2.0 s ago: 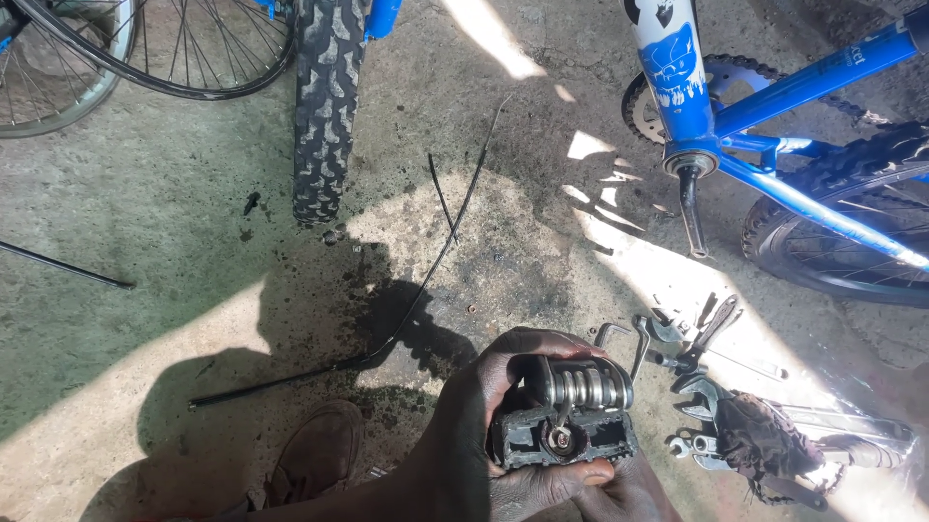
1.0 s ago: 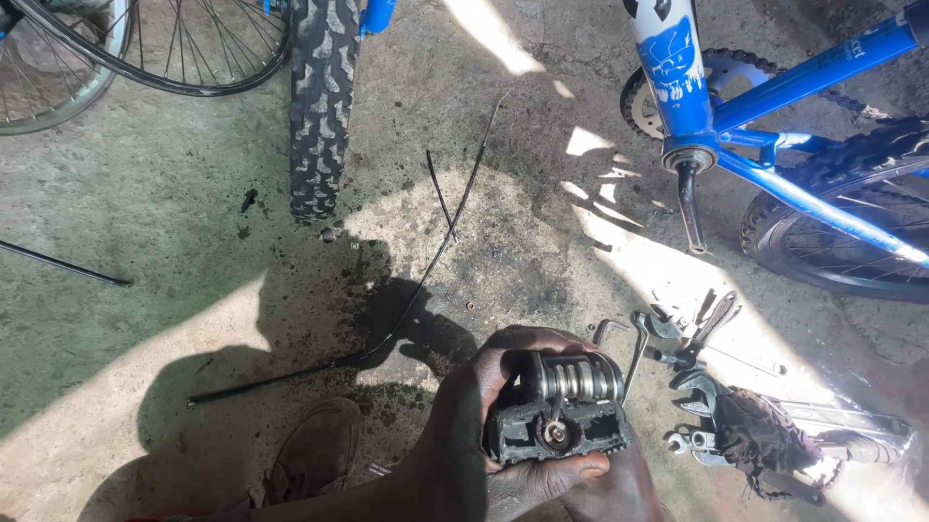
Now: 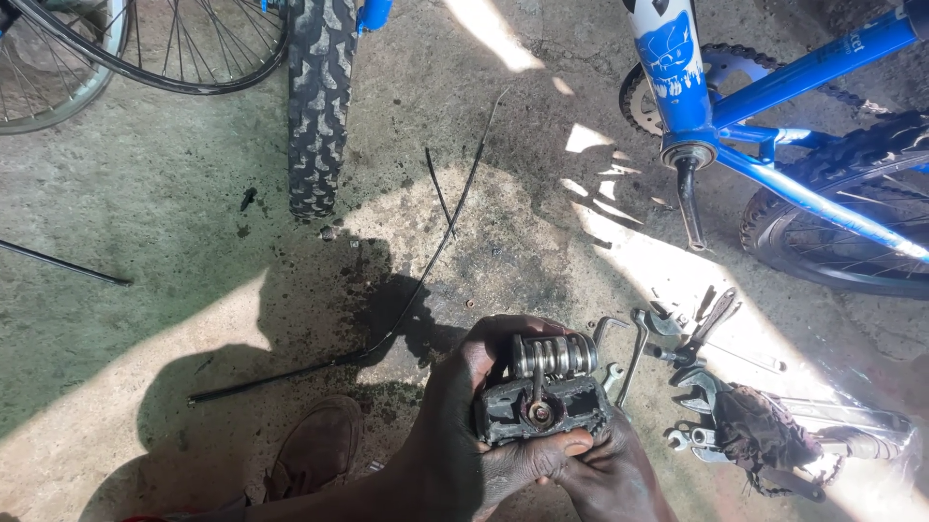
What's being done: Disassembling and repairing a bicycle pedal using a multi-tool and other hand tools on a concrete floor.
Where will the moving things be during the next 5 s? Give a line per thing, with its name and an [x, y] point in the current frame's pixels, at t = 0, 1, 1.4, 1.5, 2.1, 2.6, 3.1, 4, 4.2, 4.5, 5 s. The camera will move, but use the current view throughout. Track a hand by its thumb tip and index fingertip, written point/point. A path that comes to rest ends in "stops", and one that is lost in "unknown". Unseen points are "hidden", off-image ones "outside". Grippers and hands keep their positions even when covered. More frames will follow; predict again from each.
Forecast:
black bicycle pedal with orange reflector: [540, 410] [487, 339] [492, 344] [496, 346] [501, 369] [516, 408] [515, 396] [488, 376] [484, 368] [493, 372] [495, 370]
folding bike multi-tool: [553, 355] [472, 296] [479, 300] [480, 298] [486, 332] [519, 369] [491, 347] [455, 334] [457, 331] [466, 335] [474, 338]
left hand: [574, 452]/[546, 341] [463, 299]/[521, 322] [477, 309]/[511, 334] [485, 316]/[499, 337] [519, 406]/[494, 329] [531, 438]/[526, 349] [528, 424]/[516, 350] [476, 367]/[476, 340] [473, 358]/[470, 337] [477, 348]/[488, 339] [473, 343]/[500, 343]
right hand: [533, 459]/[530, 443] [525, 402]/[496, 423] [521, 395]/[496, 437] [524, 398]/[497, 437] [521, 421]/[497, 438] [525, 434]/[506, 428] [554, 429]/[529, 414] [555, 402]/[515, 460] [539, 402]/[533, 439] [553, 410]/[554, 401] [545, 410]/[560, 433]

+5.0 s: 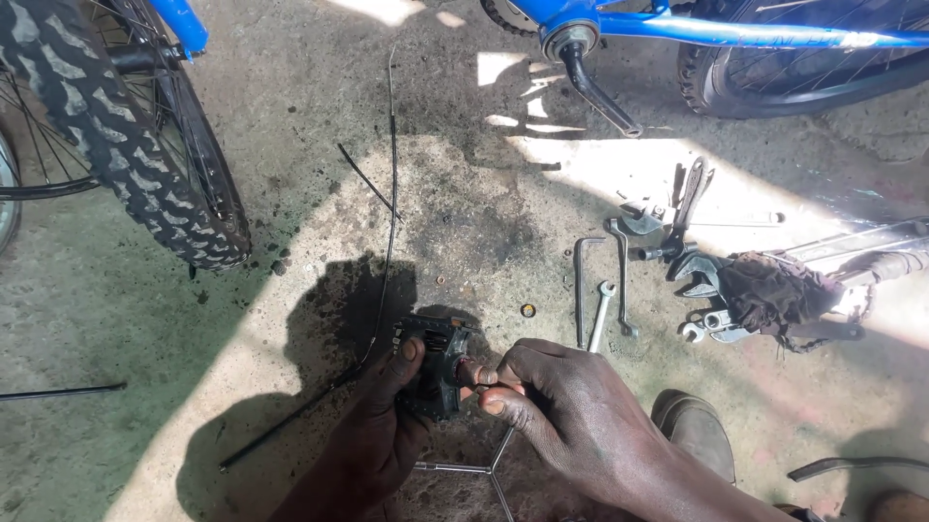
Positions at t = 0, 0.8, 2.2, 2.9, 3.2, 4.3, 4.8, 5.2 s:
black bicycle pedal with orange reflector: [436, 367] [441, 372] [444, 384] [452, 324] [439, 322] [471, 394] [482, 416] [466, 400]
folding bike multi-tool: [414, 338] [453, 342] [421, 347] [474, 338] [465, 336] hidden [441, 373] [419, 363]
left hand: [410, 346]/[447, 332] [408, 344]/[448, 347] [428, 363]/[439, 351] [427, 321]/[466, 311] [427, 319]/[457, 311] [426, 371]/[488, 366] [456, 398]/[452, 368] [447, 395]/[422, 362]
right hand: [484, 397]/[517, 410] [495, 401]/[507, 406] [508, 414]/[508, 378] [584, 344]/[522, 359] [585, 346]/[525, 358] [620, 450]/[570, 447] [604, 453]/[592, 476] [577, 410]/[542, 458]

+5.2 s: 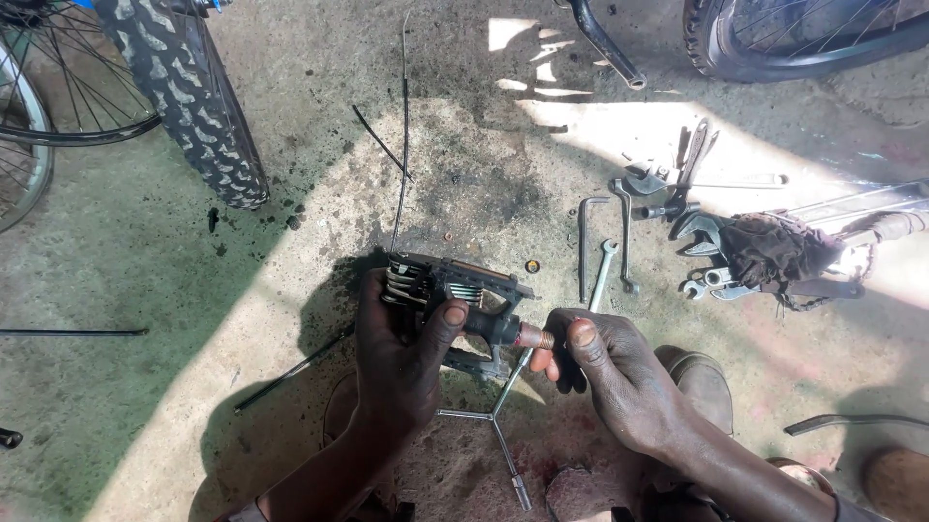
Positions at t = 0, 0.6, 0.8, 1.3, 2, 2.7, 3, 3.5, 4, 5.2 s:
black bicycle pedal with orange reflector: [472, 319] [489, 325] [487, 322] [451, 297] [455, 309] [491, 322] [505, 343] [488, 333] stops
folding bike multi-tool: [428, 284] [427, 287] [419, 276] [372, 261] [387, 272] [409, 277] [426, 299] [414, 291] stops
left hand: [454, 311]/[431, 285] [483, 346]/[423, 273] [469, 337]/[405, 267] [440, 311]/[374, 248] [449, 324]/[385, 264] [447, 348]/[405, 263] [457, 370]/[408, 286] [451, 358]/[395, 279] [453, 357]/[397, 279] [458, 357]/[407, 278]
right hand: [576, 320]/[542, 377] [541, 333]/[523, 343] [545, 328]/[531, 303] [534, 304]/[496, 316] [529, 306]/[516, 368] [558, 329]/[533, 332] [554, 350]/[542, 360] [544, 337]/[511, 315] [530, 335]/[501, 309] [534, 339]/[515, 334]

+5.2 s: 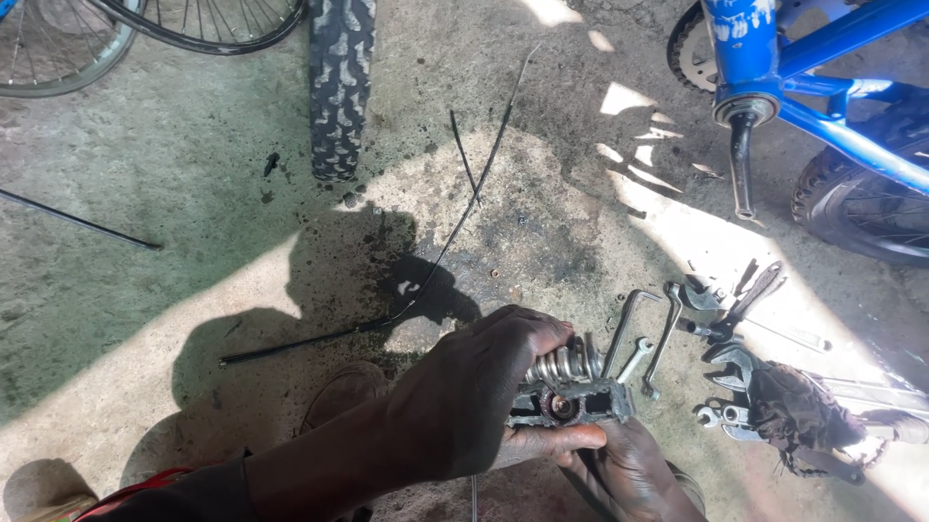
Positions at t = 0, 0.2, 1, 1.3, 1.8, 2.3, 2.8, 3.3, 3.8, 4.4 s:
black bicycle pedal with orange reflector: [566, 403] [560, 396] [542, 359] [537, 360] [541, 360] [540, 356] [539, 352] [532, 343] [531, 352] [532, 364]
folding bike multi-tool: [563, 361] [554, 350] [500, 302] [494, 300] [491, 302] [487, 300] [487, 292] [482, 286] [480, 294] [485, 303]
left hand: [581, 447]/[554, 344] [582, 439]/[550, 335] [538, 383]/[498, 294] [531, 379]/[489, 294] [530, 374]/[487, 294] [524, 375]/[482, 295] [525, 368]/[484, 294] [519, 355]/[480, 287] [521, 361]/[480, 297] [525, 371]/[486, 303]
right hand: [586, 417]/[563, 401] [582, 409]/[564, 370] [612, 429]/[577, 407] [590, 433]/[566, 414] [581, 426]/[608, 420] [599, 414]/[605, 409] [619, 387]/[597, 373] [606, 346]/[598, 339] [578, 345]/[576, 342] [576, 345]/[578, 334]

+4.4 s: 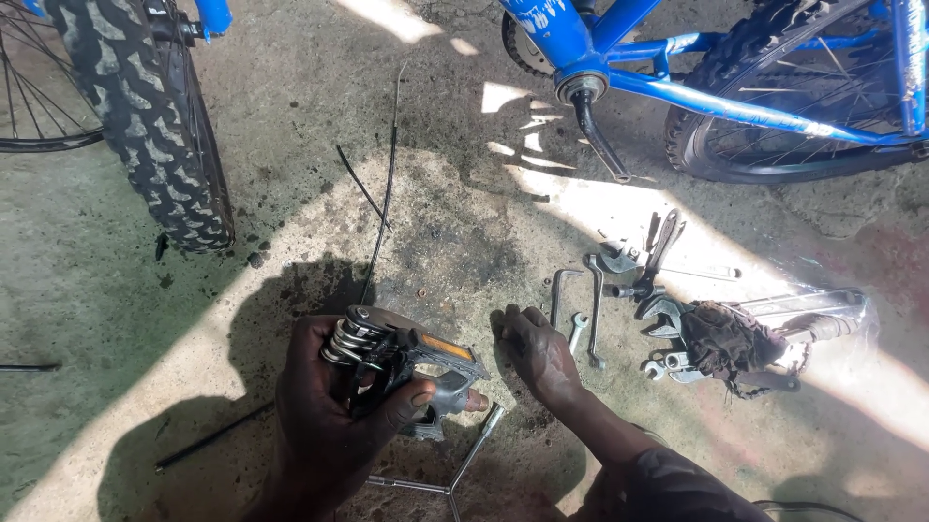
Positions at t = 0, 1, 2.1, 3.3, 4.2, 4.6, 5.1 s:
black bicycle pedal with orange reflector: [425, 383] [441, 393] [476, 413] [437, 389] [454, 404] [466, 413] [467, 408]
folding bike multi-tool: [364, 338] [373, 355] [414, 382] [371, 341] [402, 366] [415, 380] [410, 375]
left hand: [420, 392]/[366, 337] [430, 416]/[374, 343] [458, 471]/[398, 376] [424, 401]/[378, 338] [450, 447]/[397, 353] [451, 457]/[398, 365] [450, 456]/[397, 363]
right hand: [500, 340]/[500, 329] [498, 382]/[492, 438] [532, 418]/[515, 393] [508, 402]/[486, 416] [514, 421]/[490, 407] [526, 415]/[502, 412] [526, 415]/[503, 394]

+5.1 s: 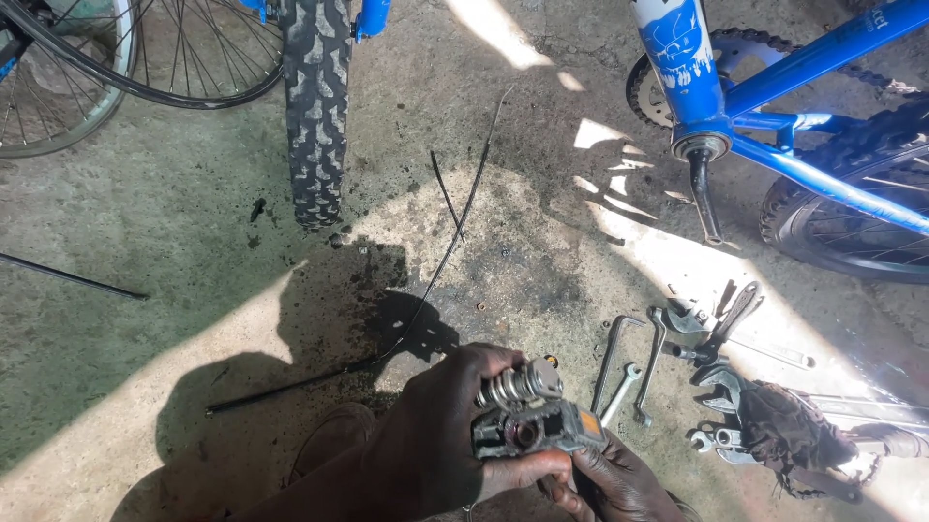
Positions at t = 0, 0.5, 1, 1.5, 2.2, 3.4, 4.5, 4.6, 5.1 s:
black bicycle pedal with orange reflector: [537, 429] [530, 415] [561, 410] [570, 396] [568, 397] [560, 402] [593, 434] [592, 433] [560, 439]
folding bike multi-tool: [518, 384] [498, 366] [526, 354] [527, 334] [519, 336] [514, 343] [572, 377] [566, 381] [543, 399]
left hand: [547, 473]/[508, 369] [542, 453]/[509, 363] [555, 435]/[535, 346] [550, 387]/[527, 326] [544, 384]/[523, 327] [539, 392]/[520, 337] [605, 466]/[576, 371] [609, 475]/[568, 370] [595, 497]/[550, 384]
right hand: [581, 451]/[558, 424] [583, 454]/[549, 475] [605, 446]/[581, 470] [631, 457]/[627, 453] [625, 461]/[648, 461] [628, 453]/[609, 474] [630, 460]/[601, 483] [624, 475]/[614, 474] [598, 464]/[580, 412]

